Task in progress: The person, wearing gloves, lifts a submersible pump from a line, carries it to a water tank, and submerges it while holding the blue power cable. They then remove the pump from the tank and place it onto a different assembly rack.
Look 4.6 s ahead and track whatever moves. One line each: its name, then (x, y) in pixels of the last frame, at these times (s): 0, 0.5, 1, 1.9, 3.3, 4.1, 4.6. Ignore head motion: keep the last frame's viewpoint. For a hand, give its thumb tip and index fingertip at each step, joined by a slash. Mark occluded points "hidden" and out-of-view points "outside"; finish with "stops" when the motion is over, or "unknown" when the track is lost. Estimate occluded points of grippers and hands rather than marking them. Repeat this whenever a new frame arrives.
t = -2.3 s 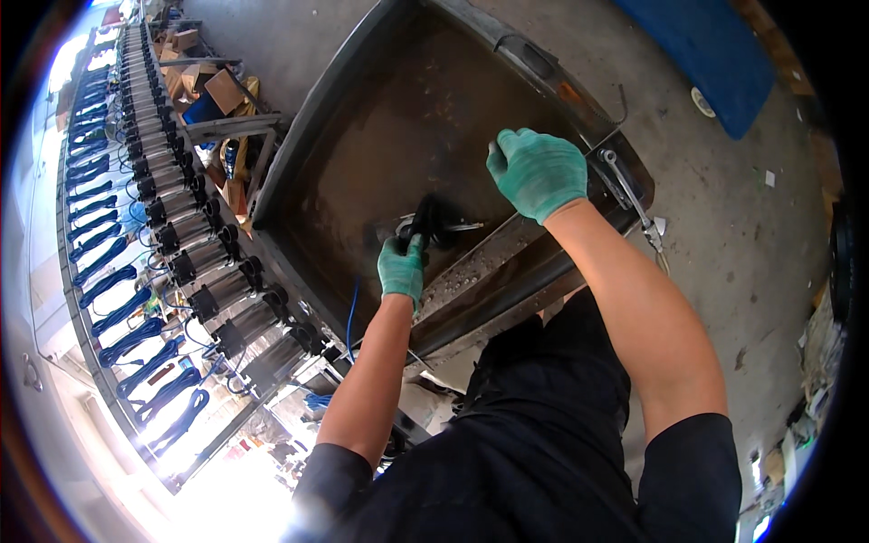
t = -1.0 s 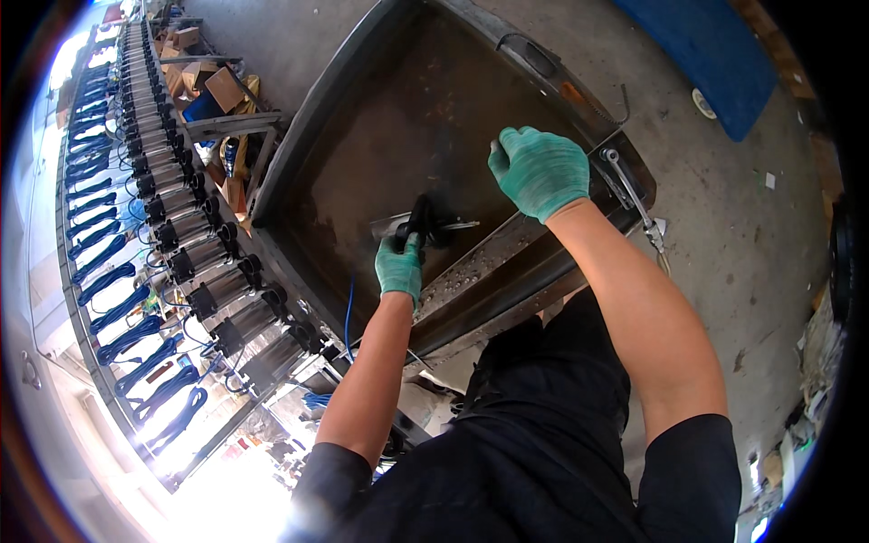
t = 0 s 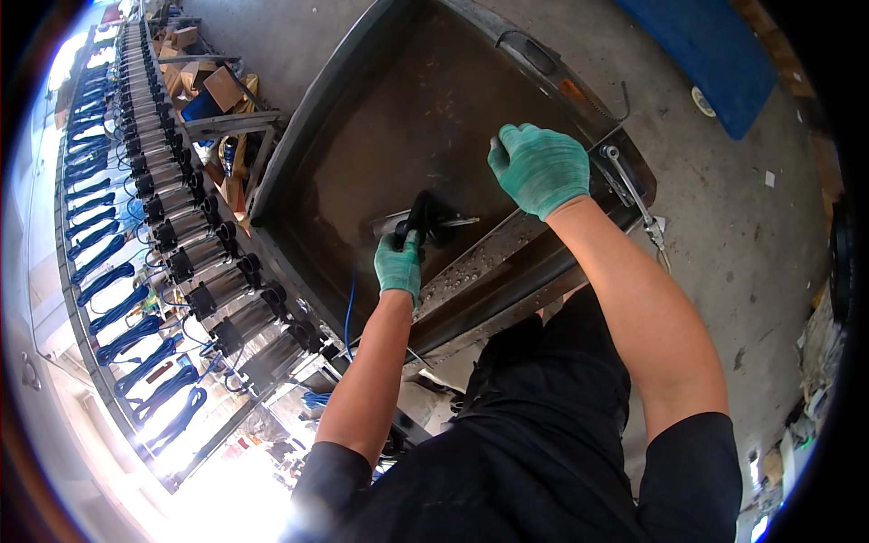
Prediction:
steel and black submersible pump: (418, 221) (417, 223) (415, 222) (410, 349) (437, 317) (433, 320) (430, 329)
slim metal nut driver: hidden hidden hidden hidden (400, 329) (394, 342) (392, 344)
left hand: (415, 230)/(411, 230) (415, 230)/(411, 231) (409, 228)/(406, 229) (411, 351)/(403, 341) (383, 321)/(400, 327) (394, 349)/(385, 337) (395, 349)/(385, 335)
right hand: (500, 142)/(514, 146) (499, 140)/(514, 148) (499, 138)/(513, 144) (458, 299)/(459, 288) (441, 285)/(447, 275) (439, 286)/(445, 276) (435, 294)/(442, 287)

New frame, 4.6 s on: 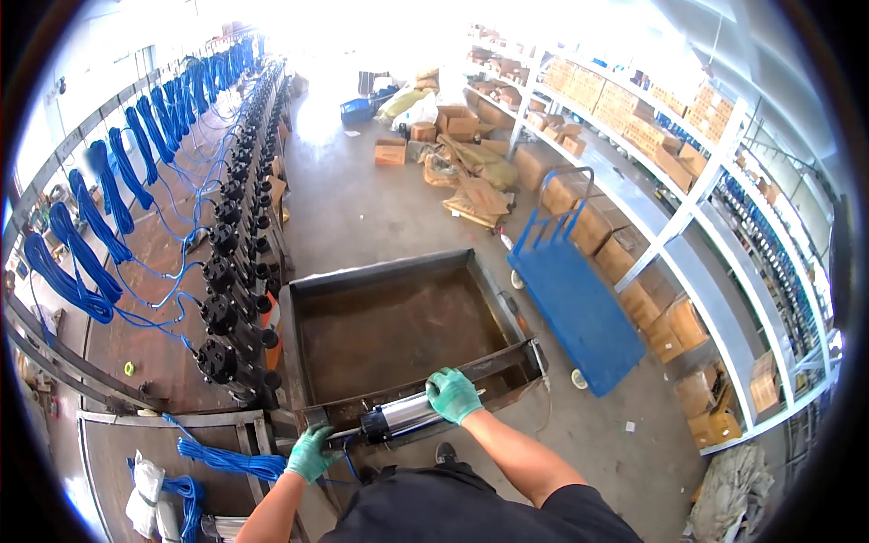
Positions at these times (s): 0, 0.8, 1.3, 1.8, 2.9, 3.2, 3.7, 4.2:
steel and black submersible pump: (405, 414) (424, 412) (421, 413) (414, 417) stops
slim metal nut driver: (338, 434) (345, 435) (316, 422) (310, 417) stops
left hand: (337, 441)/(333, 427) (333, 425)/(336, 430) (299, 417)/(313, 432) (386, 440)/(368, 418) stops
right hand: (430, 383)/(433, 383) (440, 381)/(442, 380) (438, 381)/(441, 380) (472, 376)/(475, 361) (466, 402)/(481, 410) (471, 391)/(469, 397) (480, 407)/(460, 389) (476, 405)/(464, 388)

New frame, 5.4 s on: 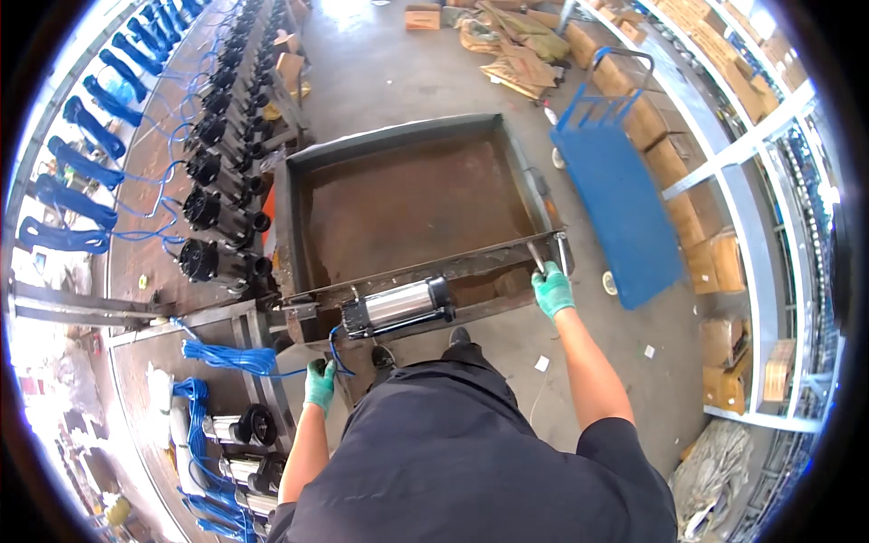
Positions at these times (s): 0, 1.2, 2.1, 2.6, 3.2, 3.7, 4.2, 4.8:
steel and black submersible pump: (398, 307) (473, 280) (475, 280) (393, 305) (422, 291) (399, 308) (218, 358) (218, 363)
coiled blue power cable: (231, 357) (231, 357) (231, 357) (231, 357) (233, 350) (162, 403) (118, 515) (118, 390)
left hand: (333, 361)/(325, 361) (422, 296)/(417, 309) (417, 293)/(414, 303) (316, 320)/(325, 329) (275, 336)/(249, 361) (179, 430)/(174, 401) (141, 526)/(103, 498) (136, 392)/(121, 395)
right hand: (536, 272)/(541, 269) (502, 273)/(500, 264) (505, 273)/(503, 266) (428, 287)/(434, 271) (461, 275)/(459, 255) (448, 293)/(432, 279) (228, 346)/(235, 336) (304, 298)/(313, 295)

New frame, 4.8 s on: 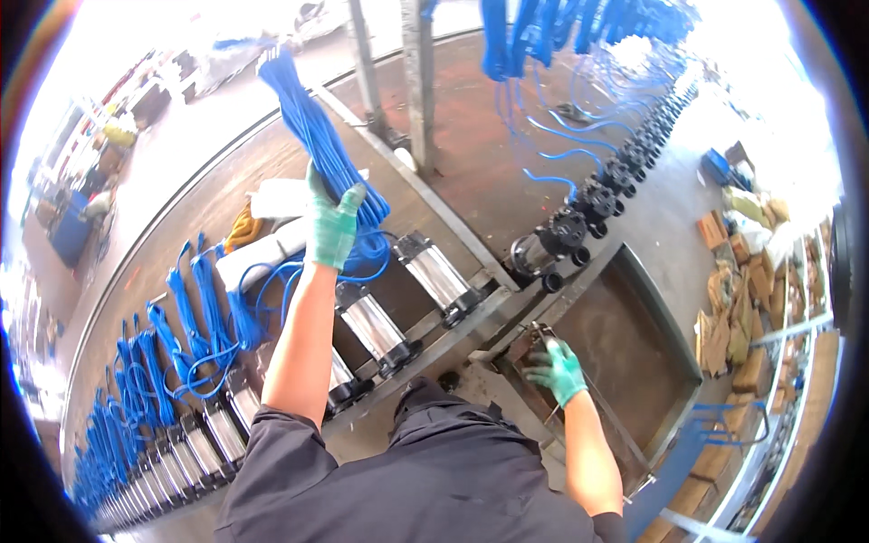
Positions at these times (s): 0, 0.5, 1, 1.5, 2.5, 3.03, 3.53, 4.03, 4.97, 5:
coiled blue power cable: (323, 143) (419, 177) stops
rectangular metal water tank: (611, 360) (605, 368) (603, 366) (606, 363) (639, 308) (651, 291) (659, 285) (661, 287) (652, 291) (652, 290)
left hand: (360, 186)/(327, 154) (525, 290)/(521, 287) (578, 326)/(557, 329) (575, 319)/(553, 322) (627, 260)/(609, 257) (638, 248)/(623, 247) (639, 246)/(625, 247) (633, 247)/(620, 247) (534, 215)/(519, 213) (528, 209)/(512, 208)
right hand: (551, 341)/(547, 340) (620, 465)/(614, 464) (638, 436)/(636, 440) (643, 428)/(637, 432) (691, 361)/(687, 365) (698, 345)/(693, 352) (701, 340)/(697, 345) (692, 343)/(689, 348) stops

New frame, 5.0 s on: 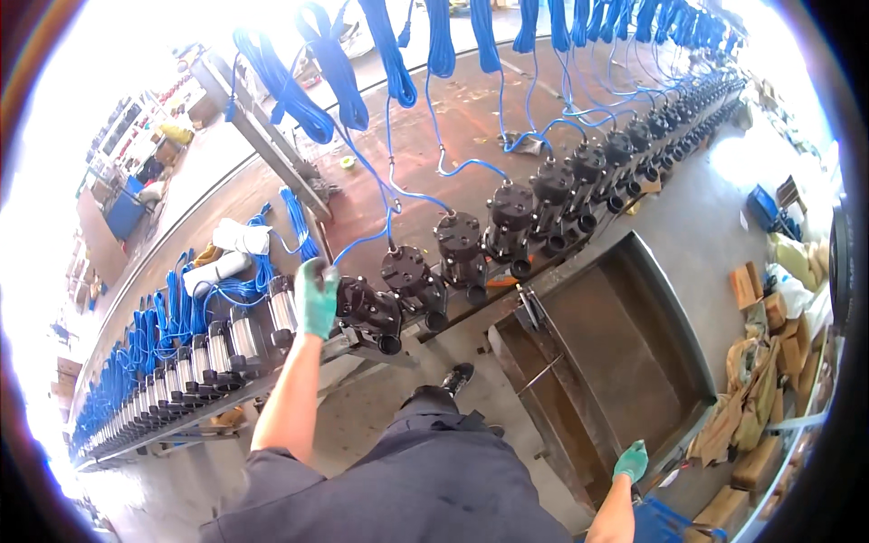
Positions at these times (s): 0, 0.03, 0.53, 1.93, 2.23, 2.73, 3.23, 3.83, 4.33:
steel and black submersible pump: (365, 307) (364, 306) (377, 341) (586, 405) (585, 404) (584, 414) (578, 409) (570, 403) (564, 397)
coiled blue power cable: (282, 88) (282, 88) (282, 88) (282, 88) (292, 78) (241, 98) (537, 245) (543, 259) (543, 251)
left hand: (340, 273)/(334, 269) (343, 266)/(338, 263) (351, 310)/(361, 339) (344, 140)/(335, 143) (337, 97)/(329, 96) (257, 94)/(265, 87) (493, 312)/(492, 271) (512, 281)/(513, 261) (509, 282)/(512, 266)
right hand: (642, 438)/(636, 445) (642, 438)/(636, 445) (640, 434)/(634, 442) (597, 441)/(604, 425) (599, 442)/(604, 426) (595, 447)/(601, 431) (592, 446)/(598, 429) (590, 443)/(595, 427) (592, 438)/(598, 426)

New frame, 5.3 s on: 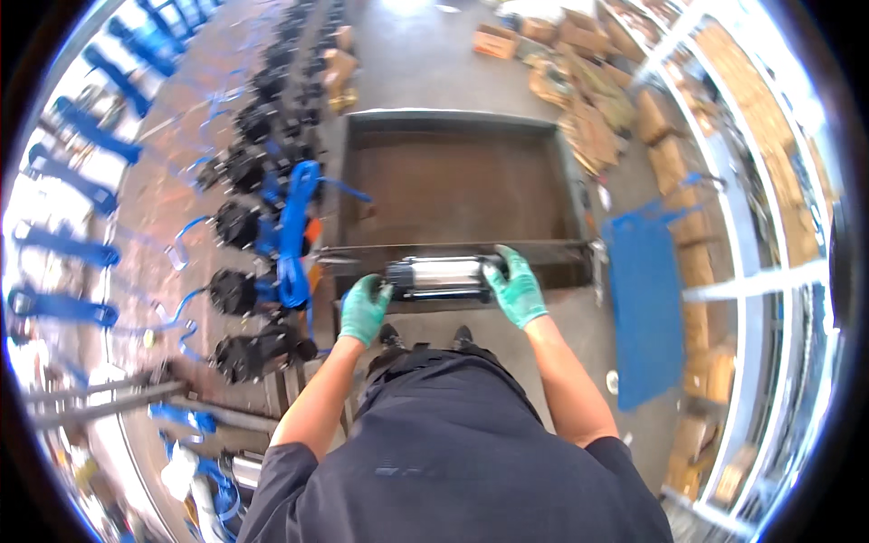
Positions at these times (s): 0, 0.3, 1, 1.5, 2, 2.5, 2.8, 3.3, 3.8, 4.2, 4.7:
steel and black submersible pump: (440, 278) (444, 279) (423, 276) stops
black-handled metal socket tool: hidden hidden (585, 267) (517, 290) (499, 279) (498, 278) (499, 281) (490, 282) stops
left hand: (391, 289)/(379, 278) (416, 296)/(388, 279) (397, 294)/(370, 278) stops
right hand: (487, 269)/(500, 248) (560, 313)/(568, 312) (581, 281)/(586, 287) (524, 296)/(528, 294) (501, 282)/(499, 275) (505, 262)/(495, 269) (509, 256)/(495, 283) (497, 269)/(492, 278) (496, 270)/(490, 273) (492, 273)/(491, 281) (494, 281)/(492, 278)

